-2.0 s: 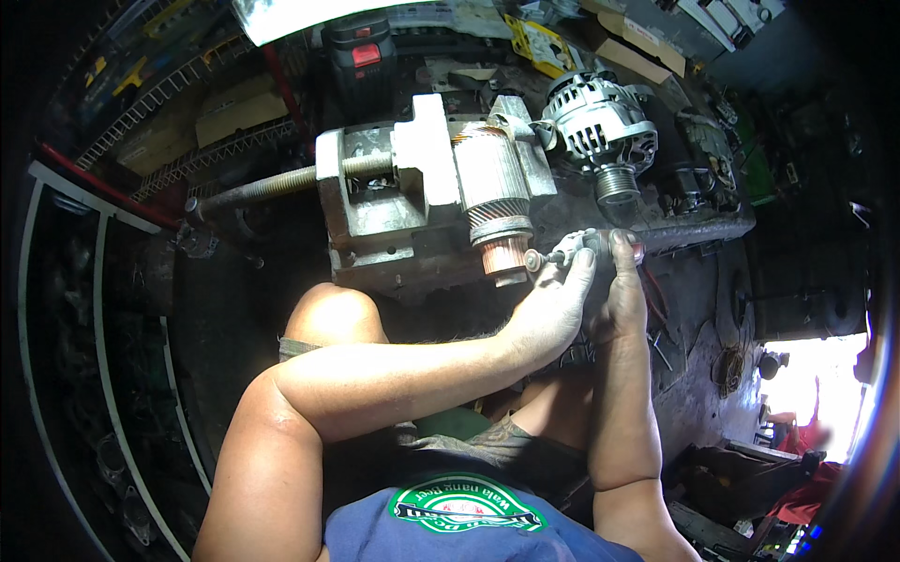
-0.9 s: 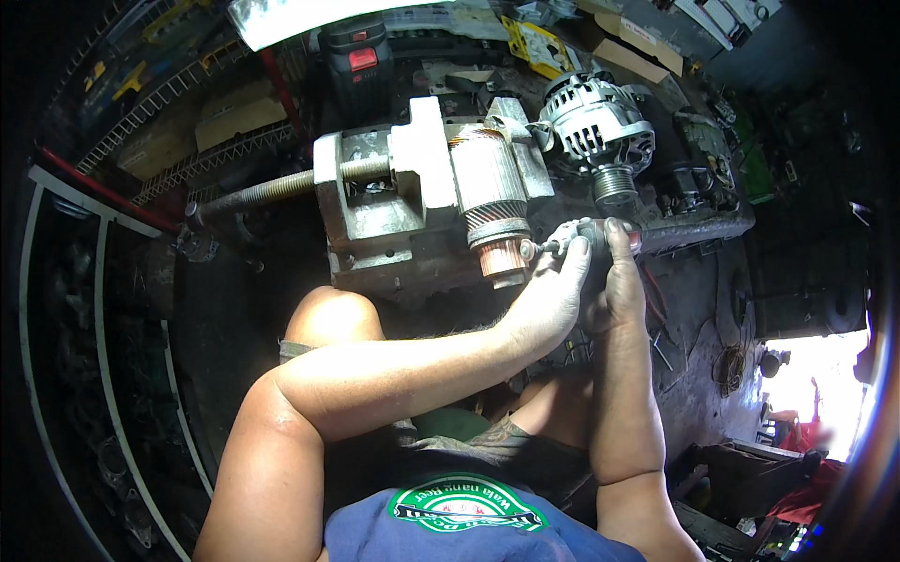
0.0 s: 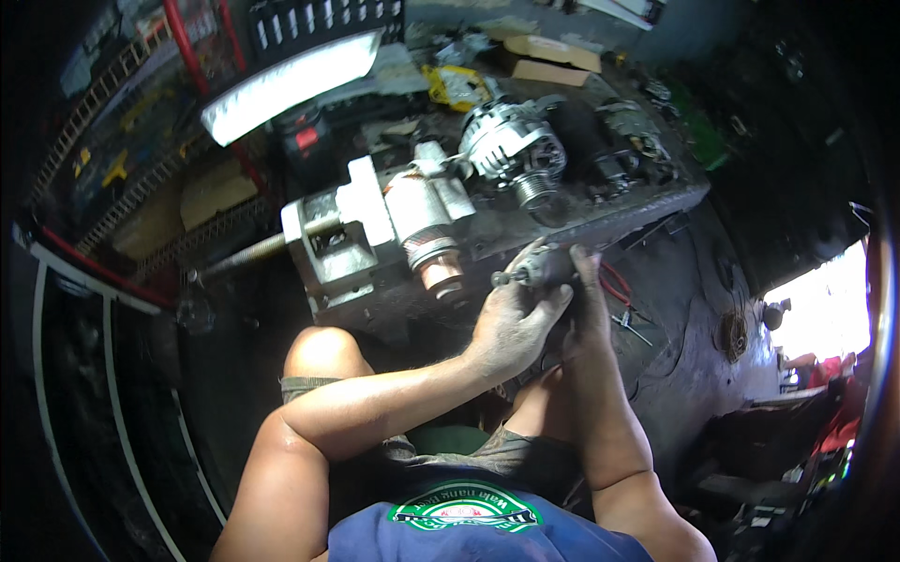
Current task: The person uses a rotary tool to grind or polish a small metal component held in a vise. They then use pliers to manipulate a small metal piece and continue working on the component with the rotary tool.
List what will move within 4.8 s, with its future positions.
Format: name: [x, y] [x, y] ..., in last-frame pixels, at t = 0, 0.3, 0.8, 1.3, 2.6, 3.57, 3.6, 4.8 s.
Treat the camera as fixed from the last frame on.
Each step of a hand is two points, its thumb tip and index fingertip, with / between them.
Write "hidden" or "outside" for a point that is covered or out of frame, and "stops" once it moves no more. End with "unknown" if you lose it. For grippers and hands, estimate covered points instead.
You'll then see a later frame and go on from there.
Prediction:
grey and orange rotary tool: [548, 268] [512, 314] [440, 384] [435, 386] [714, 289] [659, 355] [659, 355] [668, 302]
small cutting disc bit on a mandrel: [502, 278] [445, 274] [389, 304] [384, 317] hidden hidden hidden hidden
left hand: [555, 283]/[554, 266] [482, 304]/[494, 284] [424, 366]/[439, 346] [421, 366]/[429, 343] [293, 286]/[261, 222] [259, 294]/[247, 236] [260, 294]/[247, 237] [284, 274]/[264, 221]
right hand: [583, 248]/[549, 250] [500, 378]/[489, 363] [434, 434]/[445, 394] [436, 424]/[450, 389] [670, 294]/[677, 293] [640, 365]/[655, 351] [640, 366]/[656, 352] [631, 320]/[649, 310]

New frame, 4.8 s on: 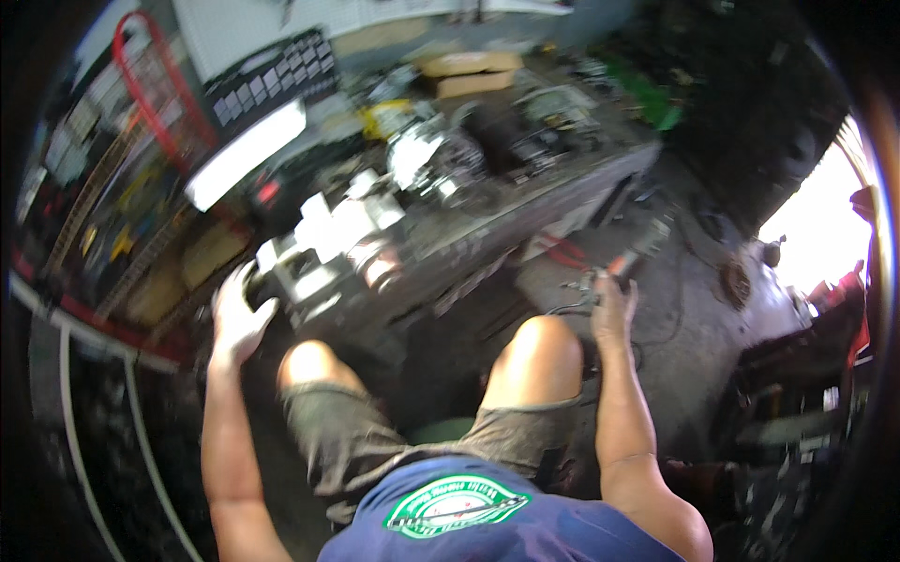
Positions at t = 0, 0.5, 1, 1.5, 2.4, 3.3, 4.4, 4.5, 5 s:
grey and orange rotary tool: [629, 257] [426, 311] [410, 372] [421, 350] [414, 389] [424, 390] [429, 387] [430, 389] [403, 380]
small cutting disc bit on a mandrel: hidden [373, 238] [343, 298] [350, 314] [363, 342] hidden hidden hidden hidden
left hand: [271, 301]/[249, 263] [359, 268]/[399, 245] [349, 319]/[384, 319] [402, 339]/[415, 331] [385, 356]/[406, 345] [392, 358]/[404, 354] [393, 365]/[400, 354] [389, 362]/[397, 354] [337, 346]/[344, 338]
right hand: [596, 284]/[613, 271] [431, 363]/[430, 325] [441, 401]/[395, 376] [432, 358]/[395, 368] [410, 428]/[415, 413] [417, 417]/[423, 391] [420, 409]/[426, 377] [419, 410]/[423, 379] [403, 406]/[405, 367]

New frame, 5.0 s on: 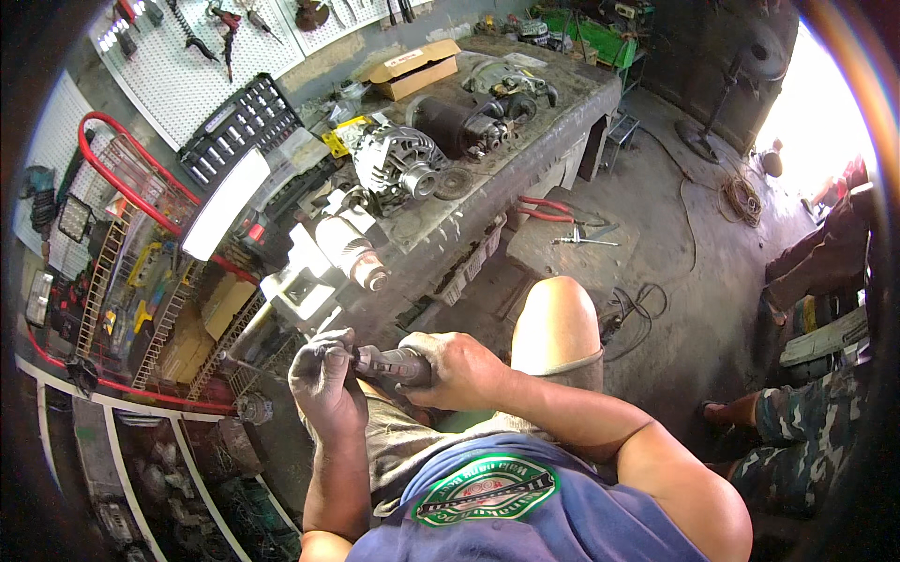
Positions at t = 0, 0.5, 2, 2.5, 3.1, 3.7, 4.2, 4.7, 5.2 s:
grey and orange rotary tool: [404, 367] [421, 374] [416, 368] [483, 410] [489, 454] [451, 438] [445, 421] [449, 418] [476, 439]
left hand: [333, 348]/[341, 340] [376, 364]/[384, 349] [435, 379]/[435, 356] [488, 421]/[481, 401] [491, 480]/[488, 443] [491, 469]/[492, 436] [488, 447]/[485, 421] [486, 436]/[488, 413] [497, 461]/[479, 438]
right hand: [413, 392]/[407, 355] [425, 401]/[420, 370] [421, 413]/[424, 369] [505, 419]/[523, 405] [539, 471]/[554, 455] [545, 460]/[556, 453] [534, 432]/[543, 430] [535, 430]/[531, 410] [506, 450]/[515, 439]

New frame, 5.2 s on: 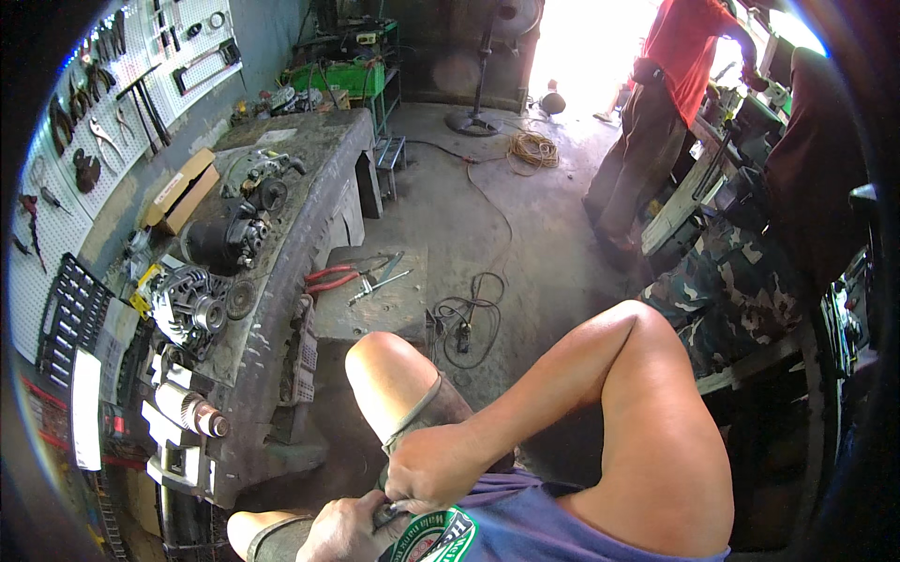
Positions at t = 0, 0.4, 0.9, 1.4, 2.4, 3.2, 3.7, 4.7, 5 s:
grey and orange rotary tool: [380, 514] [370, 501] [360, 483] [330, 503] [356, 486] [364, 480] [375, 501] [330, 500] [326, 499]
small cutting disc bit on a mandrel: hidden hidden hidden hidden hidden hidden hidden [306, 432] [285, 424]
left hand: [412, 522]/[386, 511] [390, 507]/[366, 498] [377, 494]/[357, 476] [385, 486]/[356, 474] [380, 489]/[354, 489] [375, 477]/[374, 464] [381, 489]/[387, 476] [311, 446]/[324, 450] [292, 439]/[303, 441]
right hand: [408, 511]/[412, 496] [390, 497]/[401, 489] [383, 486]/[357, 464] [382, 473]/[373, 458] [365, 485]/[363, 468] [383, 482]/[389, 468] [397, 491]/[398, 479] [375, 459]/[352, 429] [344, 495]/[310, 457]

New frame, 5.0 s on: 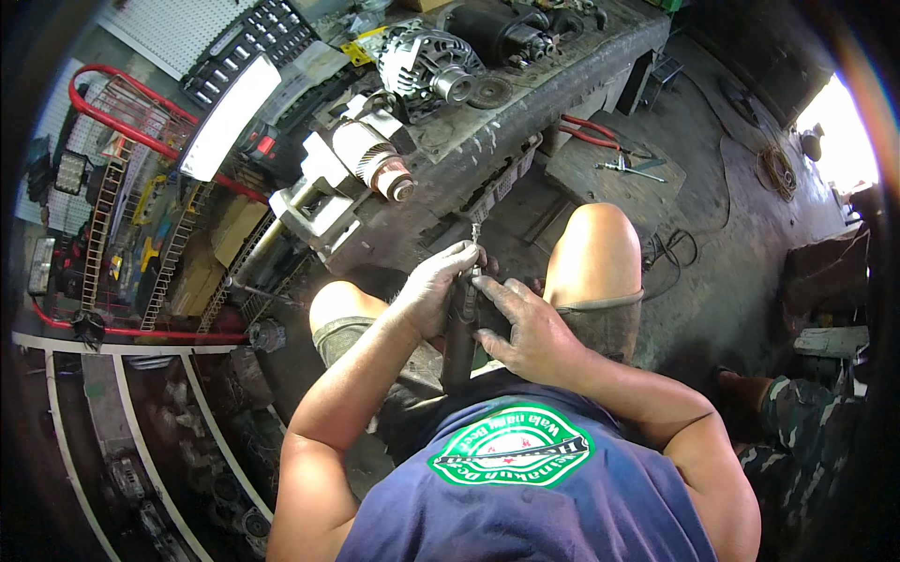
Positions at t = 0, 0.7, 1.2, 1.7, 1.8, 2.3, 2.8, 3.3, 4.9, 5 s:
grey and orange rotary tool: [460, 326] [470, 337] [475, 349] [478, 357] [479, 366] [454, 372] [459, 365] [465, 358] hidden hidden
small cutting disc bit on a mandrel: [475, 229] [491, 262] hidden hidden hidden hidden [589, 307] hidden [544, 333] [547, 336]
left hand: [471, 248]/[480, 256] [493, 283]/[496, 285] [504, 296]/[514, 295] [520, 322]/[516, 316] [524, 337]/[525, 333] [525, 412]/[526, 395] [566, 346]/[573, 303] [557, 427]/[548, 407] [542, 351]/[540, 333] [541, 355]/[541, 335]
right hand: [483, 335]/[480, 277] [499, 272]/[507, 253] [506, 290]/[517, 287] [522, 320]/[527, 310] [525, 320]/[535, 318] [569, 415]/[576, 400] [606, 321]/[610, 318] [577, 414]/[583, 419] [549, 342]/[541, 355] [547, 345]/[541, 355]

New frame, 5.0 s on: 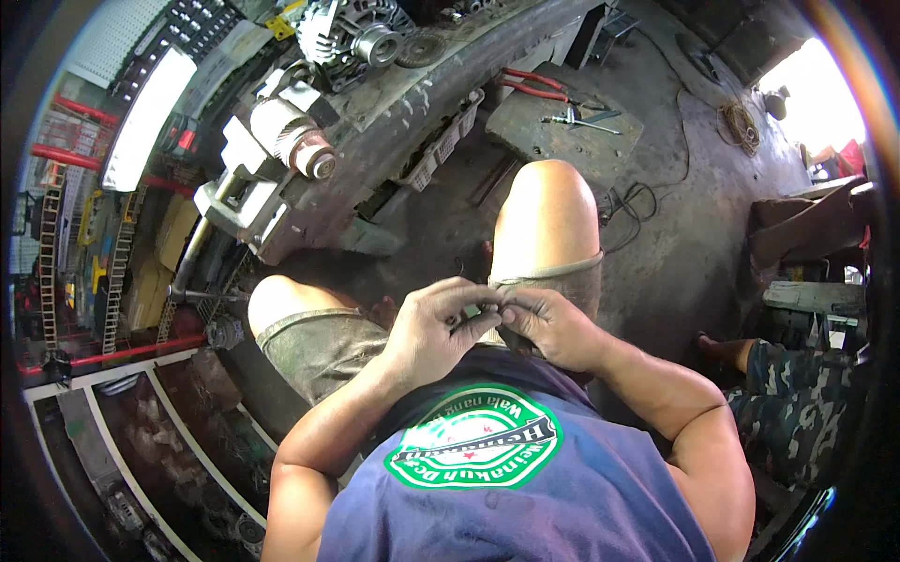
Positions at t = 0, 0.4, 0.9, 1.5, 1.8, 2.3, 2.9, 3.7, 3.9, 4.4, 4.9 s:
grey and orange rotary tool: hidden [392, 334] [439, 195] [497, 51] [554, 103] [554, 121] [562, 132] stops
small cutting disc bit on a mandrel: [496, 305] [485, 314] [468, 328] [400, 245] [369, 208] [443, 212] [379, 210] [383, 216] [402, 239] [423, 265] [444, 292]
left hand: [492, 325]/[490, 304] [475, 372]/[473, 356] [451, 339]/[453, 322] [280, 230]/[290, 212] [379, 219]/[383, 209] [444, 229]/[433, 213] [372, 216]/[373, 202] [375, 235]/[364, 209] [389, 258]/[385, 229] [422, 299]/[414, 310] [436, 308]/[434, 291]
right hand: [497, 316]/[493, 325] [492, 370]/[501, 364] [469, 357]/[476, 330] [495, 89]/[528, 45] [556, 133]/[574, 99] [539, 146]/[547, 118] [382, 226]/[403, 239] [384, 216]/[398, 226] [401, 253]/[423, 255] [434, 321]/[442, 309] [458, 311]/[463, 307]

